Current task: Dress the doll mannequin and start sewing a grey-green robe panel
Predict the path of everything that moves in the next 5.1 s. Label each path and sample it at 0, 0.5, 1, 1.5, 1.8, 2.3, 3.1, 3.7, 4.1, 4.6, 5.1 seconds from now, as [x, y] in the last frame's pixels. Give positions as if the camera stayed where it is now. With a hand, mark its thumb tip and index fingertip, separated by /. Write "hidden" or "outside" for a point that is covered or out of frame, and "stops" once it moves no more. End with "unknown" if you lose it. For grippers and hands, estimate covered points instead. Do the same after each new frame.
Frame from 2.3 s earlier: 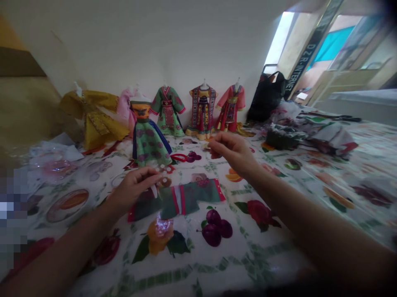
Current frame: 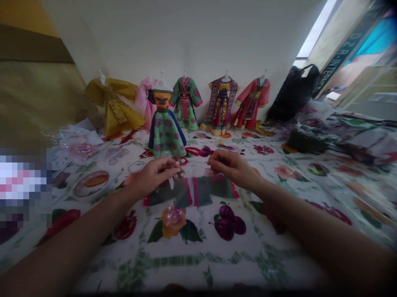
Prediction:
clear packet of large pearl beads: [176, 171] [175, 175] [177, 173] [178, 170] [177, 169] [178, 170] [155, 145] [131, 140] [92, 119] [131, 154] [134, 157]
left hand: [180, 169]/[179, 169] [180, 169]/[179, 171] [181, 168]/[179, 170] [181, 168]/[179, 171] [179, 167]/[177, 169] [180, 167]/[178, 170] [153, 146]/[151, 147] [132, 145]/[130, 146] [92, 122]/[89, 127] [135, 152]/[129, 156] [138, 158]/[139, 153]
right hand: [208, 162]/[211, 167] [207, 163]/[211, 169] [208, 164]/[210, 170] [207, 165]/[211, 171] [207, 166]/[210, 171] [206, 166]/[209, 172] [206, 167]/[208, 172] [203, 169]/[208, 175] stops

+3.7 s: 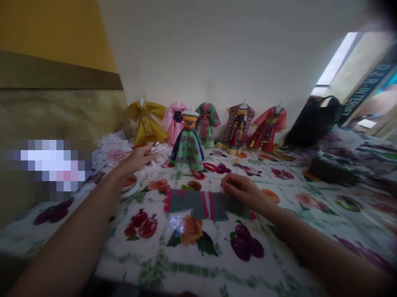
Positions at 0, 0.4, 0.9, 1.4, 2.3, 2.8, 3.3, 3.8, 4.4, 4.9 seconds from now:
clear packet of large pearl beads: [160, 151] [137, 132] [158, 162] [158, 165] [159, 169] [160, 169] [156, 171] [154, 170] hidden hidden
left hand: [161, 155]/[157, 155] [136, 134]/[133, 138] [162, 161]/[155, 164] [162, 166]/[163, 162] [161, 165]/[159, 169] [159, 165]/[161, 166] [153, 168]/[159, 165] [152, 167]/[157, 164] [151, 172]/[155, 166] [156, 171]/[154, 169]

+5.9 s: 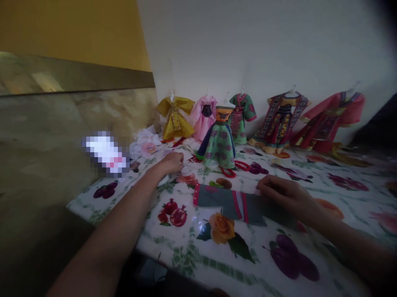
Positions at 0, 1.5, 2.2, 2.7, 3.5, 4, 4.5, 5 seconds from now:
left hand: [186, 167]/[182, 164] [175, 166]/[182, 167] [181, 158]/[182, 158] [177, 164]/[179, 164] [187, 160]/[185, 161] [198, 171]/[201, 171] [198, 165]/[203, 165] [187, 159]/[188, 160]

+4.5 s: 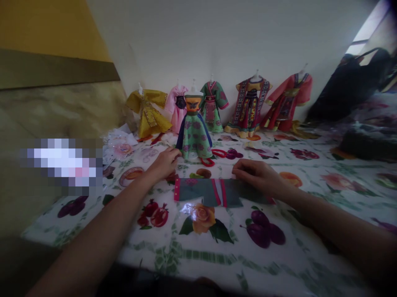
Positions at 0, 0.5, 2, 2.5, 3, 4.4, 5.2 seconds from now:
left hand: [177, 159]/[182, 159] [164, 155]/[166, 156] [187, 162]/[186, 167] [187, 163]/[185, 167] [193, 172]/[195, 174] [194, 178]/[194, 182] [192, 178]/[191, 182]

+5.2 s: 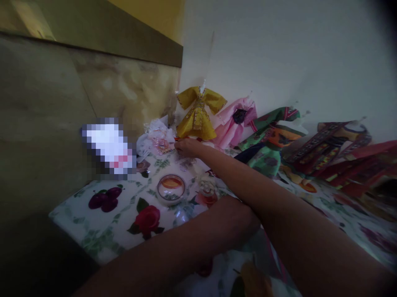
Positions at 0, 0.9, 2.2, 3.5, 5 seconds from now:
clear sheet of small pearl stickers: hidden hidden [200, 158] [203, 143] [280, 232]
right hand: [180, 150]/[178, 151] [183, 149]/[184, 144] [181, 157]/[181, 151] [212, 137]/[212, 135] [303, 224]/[289, 208]

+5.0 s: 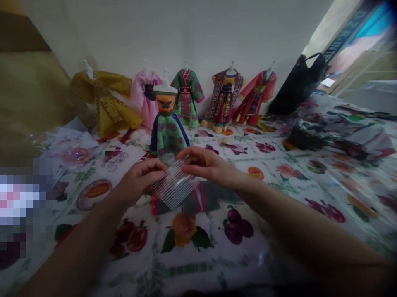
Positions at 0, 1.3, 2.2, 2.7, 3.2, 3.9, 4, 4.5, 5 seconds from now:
clear sheet of small pearl stickers: [176, 184] [175, 162] [175, 163] [175, 163] [174, 165] stops
left hand: [167, 172]/[166, 175] [159, 161]/[159, 164] [158, 161]/[159, 163] [158, 161]/[158, 164] [158, 160]/[158, 163] [156, 159]/[158, 162] [157, 159]/[159, 162] [159, 160]/[159, 164] [161, 162]/[161, 166]
right hand: [182, 171]/[177, 162] [189, 156]/[193, 158] [187, 157]/[193, 159] [187, 157]/[192, 158] [187, 157]/[192, 160] stops

